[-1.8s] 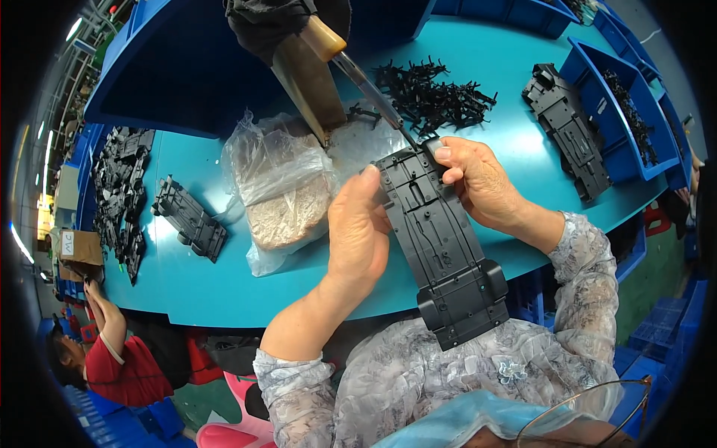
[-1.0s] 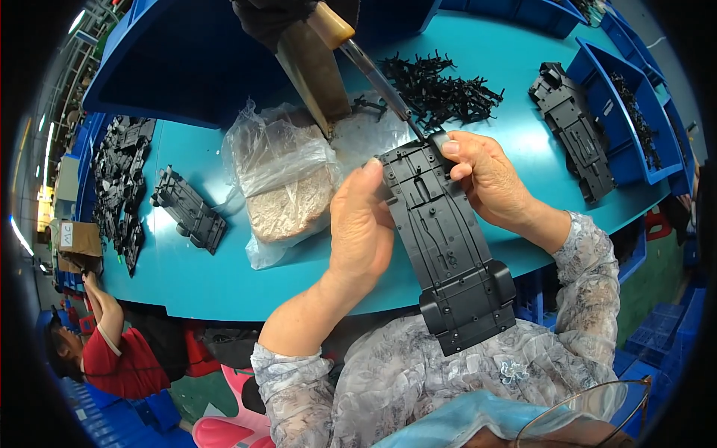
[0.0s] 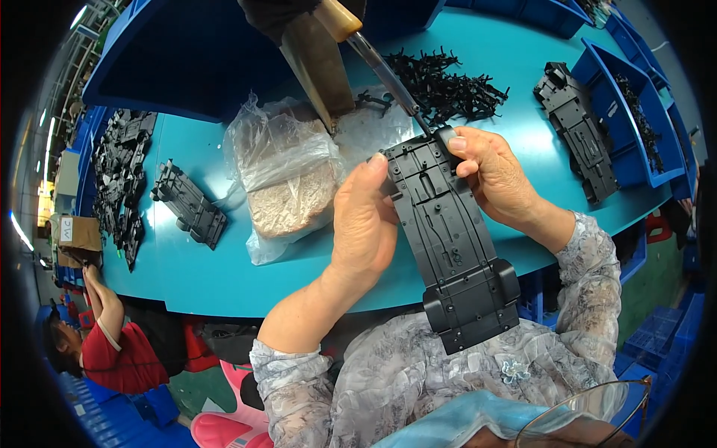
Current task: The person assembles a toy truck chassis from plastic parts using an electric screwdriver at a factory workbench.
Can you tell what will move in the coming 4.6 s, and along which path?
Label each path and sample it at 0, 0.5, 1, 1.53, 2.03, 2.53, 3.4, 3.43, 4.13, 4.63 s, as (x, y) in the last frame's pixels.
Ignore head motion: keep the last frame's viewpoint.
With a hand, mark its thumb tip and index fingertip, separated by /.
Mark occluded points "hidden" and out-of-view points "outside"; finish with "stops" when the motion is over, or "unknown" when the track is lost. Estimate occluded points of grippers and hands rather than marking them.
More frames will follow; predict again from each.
black plastic truck chassis: (448, 241) (448, 239) (449, 238) (446, 235) (453, 229) (470, 227) stops
left hand: (375, 161)/(399, 159) (383, 160)/(398, 155) (374, 158)/(400, 158) (378, 165)/(395, 157) (388, 153)/(413, 154) (400, 146)/(427, 155) (402, 139)/(435, 149) (403, 139)/(435, 149) (404, 139)/(436, 152) (410, 140)/(439, 154)
right hand: (458, 140)/(452, 156) (459, 140)/(455, 156) (460, 140)/(457, 155) (456, 143)/(446, 156) (464, 140)/(455, 150) (487, 137)/(479, 150) (495, 136)/(493, 151) (496, 136)/(495, 151) (494, 135)/(497, 153) (497, 137)/(486, 147)

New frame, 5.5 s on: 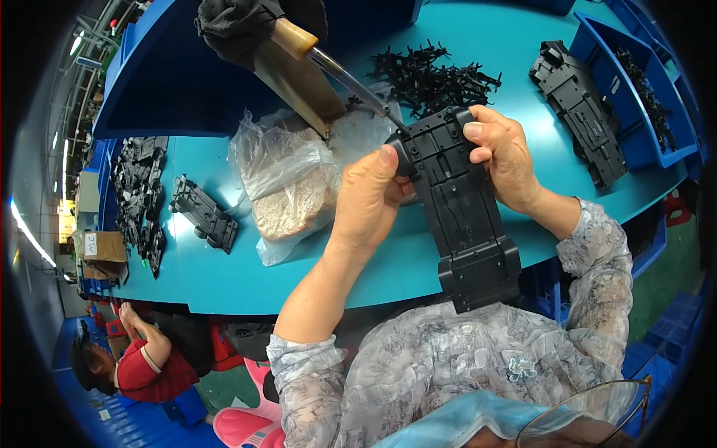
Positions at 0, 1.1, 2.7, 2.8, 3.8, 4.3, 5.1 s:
black plastic truck chassis: (460, 208) (452, 202) (394, 208) stops
left hand: (385, 151)/(420, 153) (367, 119)/(392, 121) (345, 121)/(386, 126) stops
right hand: (471, 124)/(460, 136) (458, 96)/(460, 119) (424, 115)/(438, 134) (423, 115)/(437, 133) (427, 114)/(428, 127) stops

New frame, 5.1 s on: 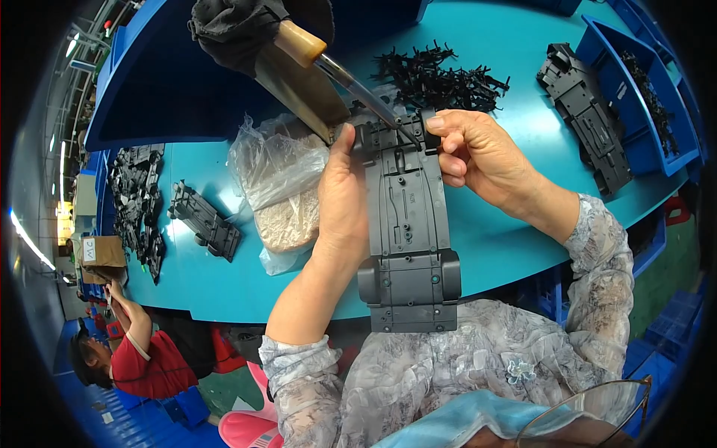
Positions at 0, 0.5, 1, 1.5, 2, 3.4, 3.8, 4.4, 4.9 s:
black plastic truck chassis: (407, 221) (410, 220) (412, 215) (440, 213) (463, 208) (470, 208) stops
left hand: (352, 126)/(398, 128) (352, 126)/(397, 126) (347, 128)/(393, 128) (374, 129)/(393, 126) (375, 124)/(401, 126) (372, 124)/(401, 125) (370, 125)/(398, 130) (370, 124)/(402, 127) (386, 130)/(403, 130)
right hand: (444, 122)/(443, 136) (445, 122)/(445, 137) (440, 122)/(446, 137) (450, 108)/(466, 126) (460, 97)/(485, 114) (466, 93)/(489, 112) (466, 92)/(487, 110) (468, 91)/(493, 110) (469, 92)/(494, 110)

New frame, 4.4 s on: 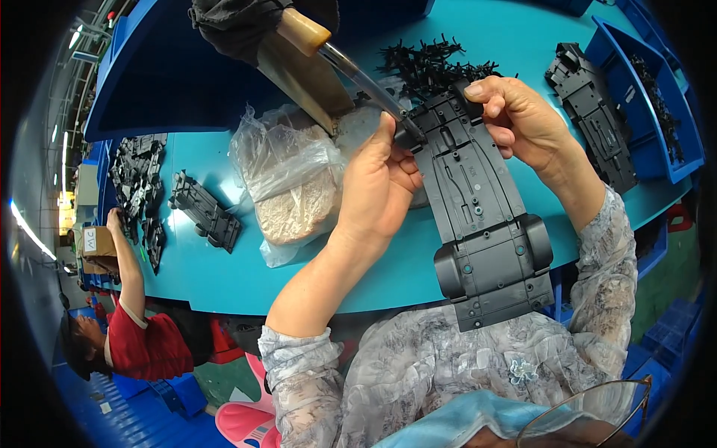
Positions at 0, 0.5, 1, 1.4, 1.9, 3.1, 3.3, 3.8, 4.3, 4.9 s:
black plastic truck chassis: (477, 204) (477, 205) (476, 206) (472, 202) (466, 197) (213, 217) (205, 227) stops
left hand: (373, 117)/(407, 121) (390, 124)/(407, 124) (375, 119)/(407, 118) (377, 119)/(412, 116) (384, 125)/(410, 126) (166, 216)/(177, 211) (162, 222)/(164, 223) outside outside outside
right hand: (475, 87)/(500, 106) (476, 87)/(501, 107) (477, 87)/(498, 109) (474, 91)/(496, 113) (467, 100)/(488, 117) (452, 124)/(453, 150) (457, 134)/(465, 156) outside/(405, 432) outside outside

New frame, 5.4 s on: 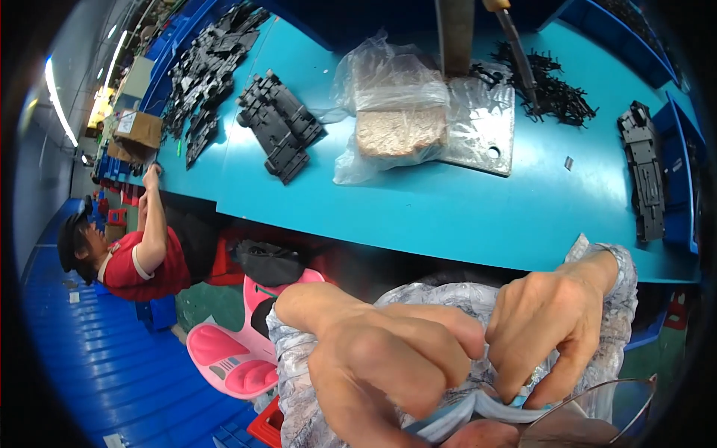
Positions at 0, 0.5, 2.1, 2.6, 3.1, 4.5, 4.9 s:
black plastic truck chassis: (644, 171) (644, 171) (514, 222) (518, 207) (510, 211) (511, 228) (511, 230)
small black plastic axle part: hidden hidden hidden (592, 107) (617, 102) (545, 164) (546, 165)
left hand: outside/(440, 421) outside/(531, 435) (532, 163)/(570, 197) (537, 176)/(535, 154) (532, 181)/(528, 155) (535, 194)/(526, 160) (537, 197)/(529, 159)
right hand: (525, 406)/(510, 397) (551, 417)/(526, 402) (534, 241)/(546, 225) (598, 111)/(598, 110) (617, 110)/(622, 102) (556, 179)/(555, 167) (557, 182)/(552, 170)

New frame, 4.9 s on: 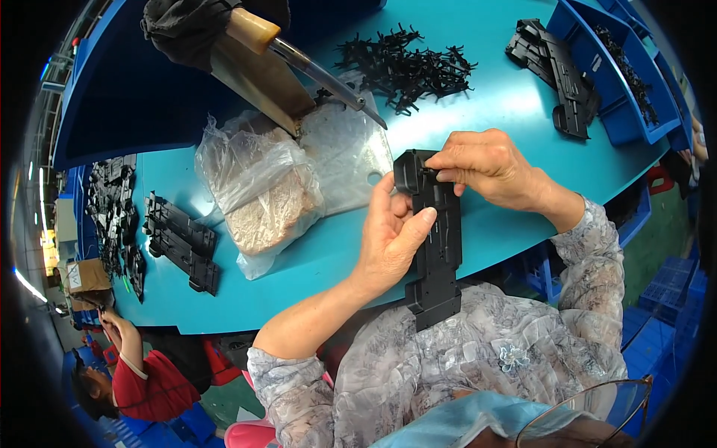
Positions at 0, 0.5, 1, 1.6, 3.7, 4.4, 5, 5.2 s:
black plastic truck chassis: (432, 237) (431, 238) (432, 240) (434, 242) (430, 240) (431, 240) (455, 211) (454, 209)
small black plastic axle part: (427, 169) (423, 169) (424, 171) (425, 171) (418, 176) (412, 174) hidden hidden
left hand: (431, 211)/(408, 168) (429, 210)/(404, 168) (430, 214)/(406, 172) (432, 213)/(409, 174) (407, 195)/(407, 183) (403, 189)/(407, 175) (397, 180)/(379, 165) (387, 174)/(402, 181)
right hand: (449, 178)/(436, 171) (437, 184)/(435, 167) (436, 186)/(439, 171) (442, 187)/(442, 172) (450, 189)/(441, 172) (438, 208)/(435, 178) (445, 161)/(430, 161) (446, 151)/(426, 164)

